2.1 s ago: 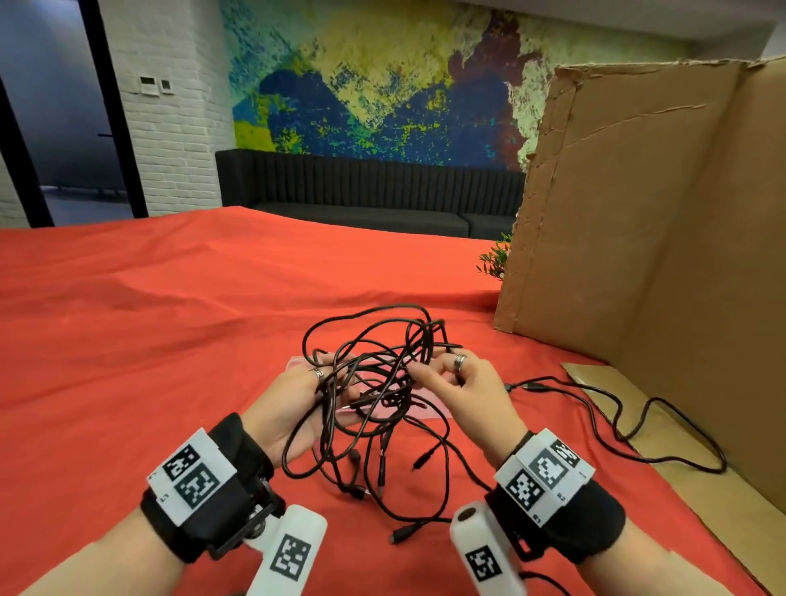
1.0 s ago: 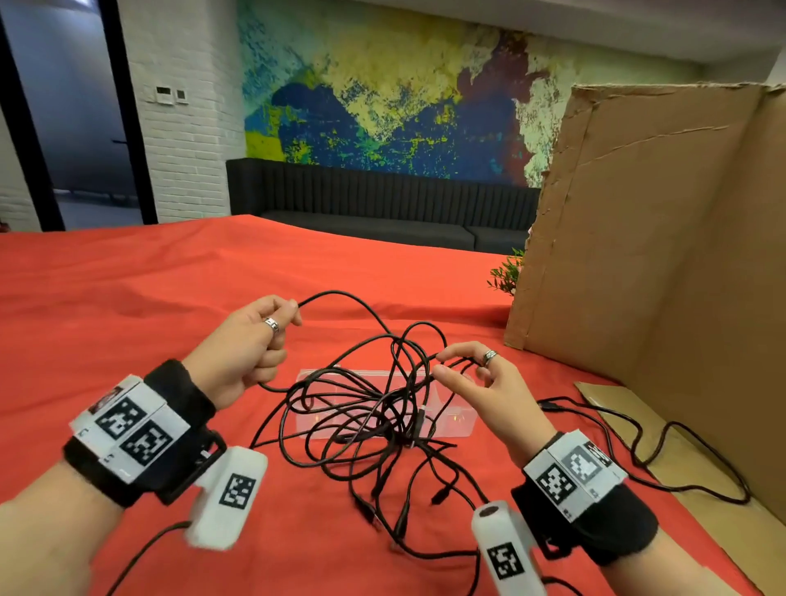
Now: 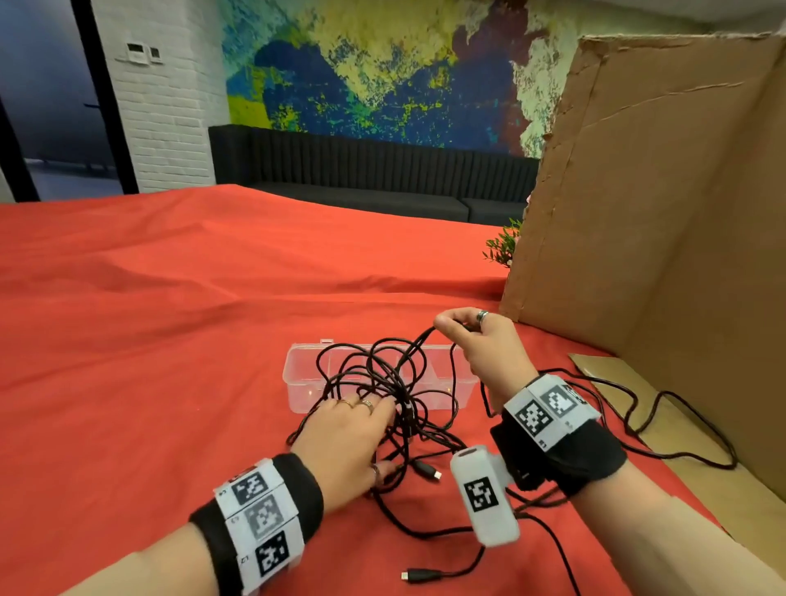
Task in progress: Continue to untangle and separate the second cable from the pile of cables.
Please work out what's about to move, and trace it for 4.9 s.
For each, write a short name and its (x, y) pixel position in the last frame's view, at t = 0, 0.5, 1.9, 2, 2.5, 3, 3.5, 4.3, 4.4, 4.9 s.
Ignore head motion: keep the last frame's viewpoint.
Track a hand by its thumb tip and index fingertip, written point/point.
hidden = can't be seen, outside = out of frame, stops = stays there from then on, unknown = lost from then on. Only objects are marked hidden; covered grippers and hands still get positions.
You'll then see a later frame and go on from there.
tangled bundle of black cables: (381, 391) (386, 397) (369, 390) (368, 389) (376, 403) (376, 411) (367, 413) (358, 427) (357, 432) (377, 436)
left hand: (397, 488)/(389, 432) (345, 357)/(346, 383) (281, 321)/(290, 344) (279, 321)/(289, 344) (302, 313)/(318, 333) (289, 319)/(295, 339) (288, 273)/(314, 279) (269, 249)/(275, 259) (274, 247)/(283, 252) (290, 240)/(296, 245)
right hand: (440, 316)/(437, 321) (439, 355)/(441, 357) (509, 311)/(520, 345) (517, 308)/(523, 347) (512, 321)/(499, 339) (549, 283)/(530, 290) (408, 518)/(409, 493) (372, 371)/(368, 373) (367, 375)/(369, 379) (389, 408)/(389, 403)

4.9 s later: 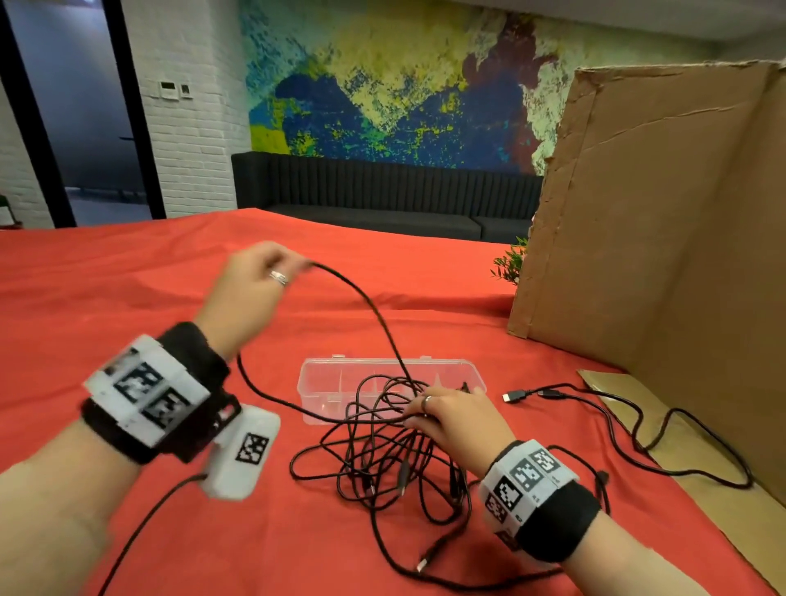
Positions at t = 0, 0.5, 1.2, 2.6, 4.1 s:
tangled bundle of black cables: (383, 442) (384, 456) (392, 454) (342, 441) (328, 429)
thick black cable: hidden hidden (474, 585) (507, 348) (572, 419)
left hand: (304, 260)/(310, 265) (403, 401)/(420, 388) (316, 358)/(311, 347) (364, 384)/(351, 389) (339, 394)/(312, 394)
right hand: (395, 417)/(396, 414) (393, 418)/(391, 428) (463, 435)/(476, 418) (492, 323)/(495, 350) (553, 341)/(553, 357)

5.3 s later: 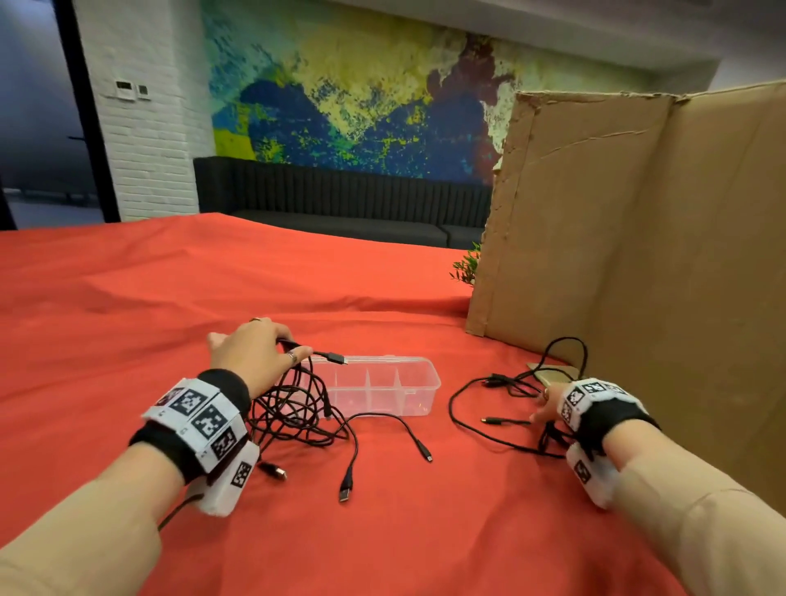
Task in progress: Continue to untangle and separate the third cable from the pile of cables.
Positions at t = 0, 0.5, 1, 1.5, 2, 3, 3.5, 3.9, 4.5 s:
tangled bundle of black cables: (292, 403) (310, 415) (364, 398) (368, 390) (346, 378) (347, 401) (354, 427) (349, 392) (351, 437)
thick black cable: (528, 406) (552, 406) stops
left hand: (314, 341)/(297, 348) (339, 361)/(331, 370) (329, 372)/(326, 393) (337, 393)/(341, 388) (308, 369)/(308, 365) (316, 379)/(326, 358) (346, 384)/(337, 373) (325, 379)/(291, 406) (360, 334)/(354, 358)
right hand: (522, 424)/(540, 404) (421, 364)/(415, 342) (395, 348)/(386, 364) (412, 351)/(409, 350) (413, 375)/(416, 390) (357, 423)/(376, 431) (338, 374)/(339, 374) (392, 296)/(384, 302) (358, 328)/(361, 334)

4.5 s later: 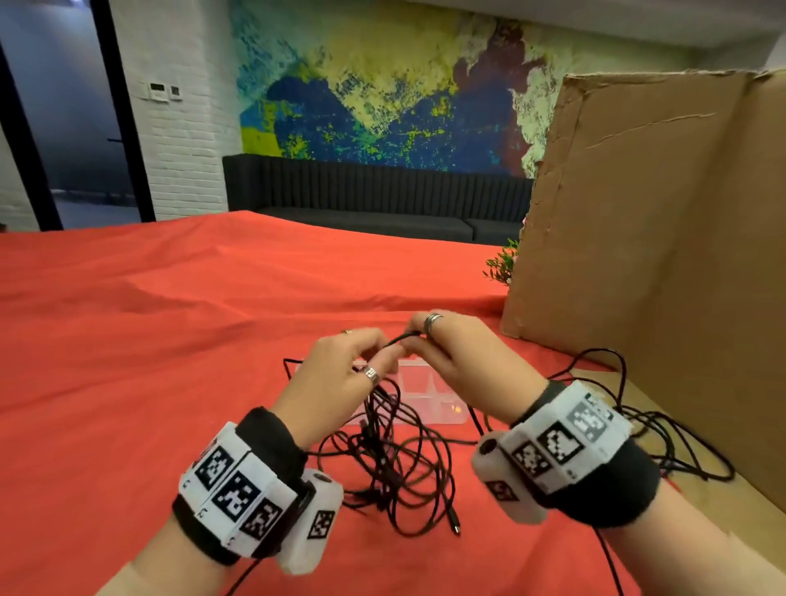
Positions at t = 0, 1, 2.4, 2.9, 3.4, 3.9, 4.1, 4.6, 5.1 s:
tangled bundle of black cables: (393, 457) (382, 450) (387, 434) (391, 432) (405, 448) (385, 419) (380, 414) (368, 419) (358, 414)
left hand: (404, 347)/(395, 371) (356, 382)/(320, 388) (338, 337)/(308, 353) (345, 340)/(323, 348) (372, 351)/(342, 360) (334, 331)/(325, 351) (327, 329)/(321, 352) (322, 333)/(315, 358) (290, 339)/(299, 356)
right hand: (398, 338)/(401, 343) (537, 383)/(522, 378) (433, 403)/(446, 437) (433, 398)/(415, 400) (412, 378)/(393, 369) (451, 400)/(457, 409) (425, 417)/(422, 412) (392, 390)/(395, 397) (528, 312)/(518, 326)

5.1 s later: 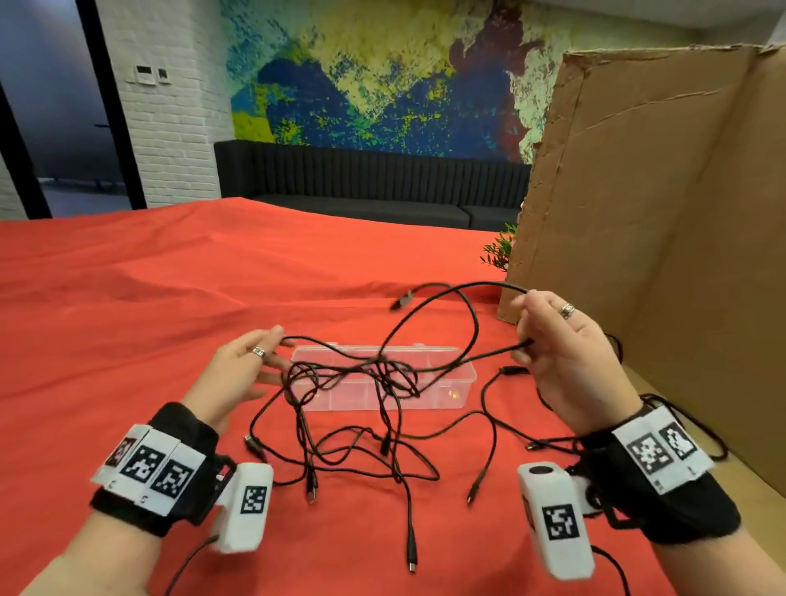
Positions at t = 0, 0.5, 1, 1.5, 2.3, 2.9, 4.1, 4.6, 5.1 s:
tangled bundle of black cables: (356, 399) (390, 442) (376, 401) (382, 417) (355, 402) (363, 415) (334, 400) (342, 394) (353, 412)
thin black cable: hidden hidden hidden hidden (548, 273) hidden (512, 473) (464, 469) (443, 407)
left hand: (285, 324)/(295, 342) (422, 382)/(419, 364) (374, 332)/(381, 357) (390, 337)/(405, 348) (354, 386)/(313, 395) (385, 381)/(357, 379) (319, 337)/(299, 364) (336, 325)/(307, 353) (345, 368)/(348, 353)
right hand: (528, 293)/(518, 308) (474, 270)/(448, 285) (578, 237)/(556, 250) (407, 348)/(406, 291) (643, 234)/(628, 260) (411, 353)/(391, 342) (540, 381)/(539, 363) (388, 362)/(374, 367) (449, 316)/(448, 333)

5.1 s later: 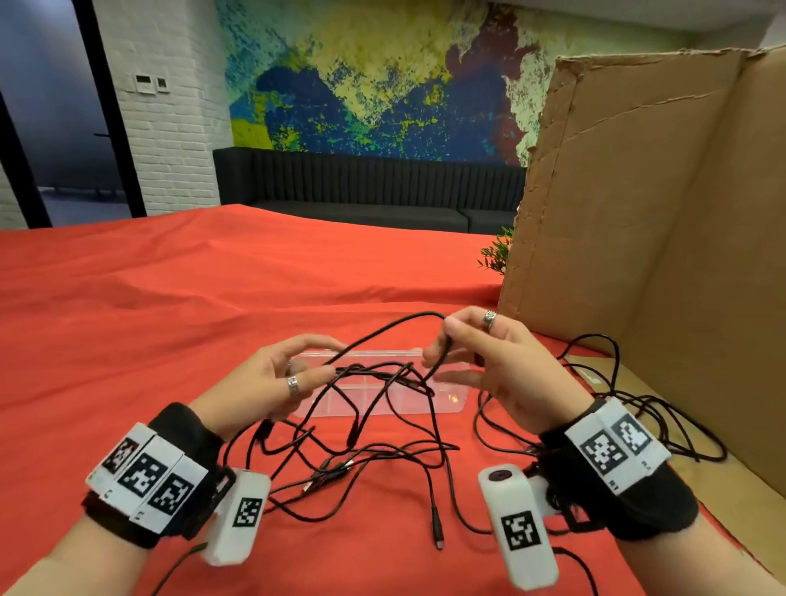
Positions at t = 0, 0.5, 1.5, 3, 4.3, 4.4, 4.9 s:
tangled bundle of black cables: (350, 418) (338, 415) (349, 437) (343, 449) (363, 435) (362, 435) (369, 445)
thin black cable: (440, 412) (512, 364) (430, 443) (467, 444) (514, 415) stops
left hand: (342, 374)/(345, 359) (300, 357)/(269, 385) (369, 360)/(357, 328) (401, 390)/(392, 374) (373, 346)/(388, 362) (366, 359)/(346, 362) (339, 346)/(306, 371)
right hand: (445, 321)/(444, 338) (586, 263)/(571, 273) (394, 393)/(401, 406) (447, 442)/(461, 451) (408, 356)/(402, 372) (435, 348)/(436, 366) (485, 305)/(472, 327)

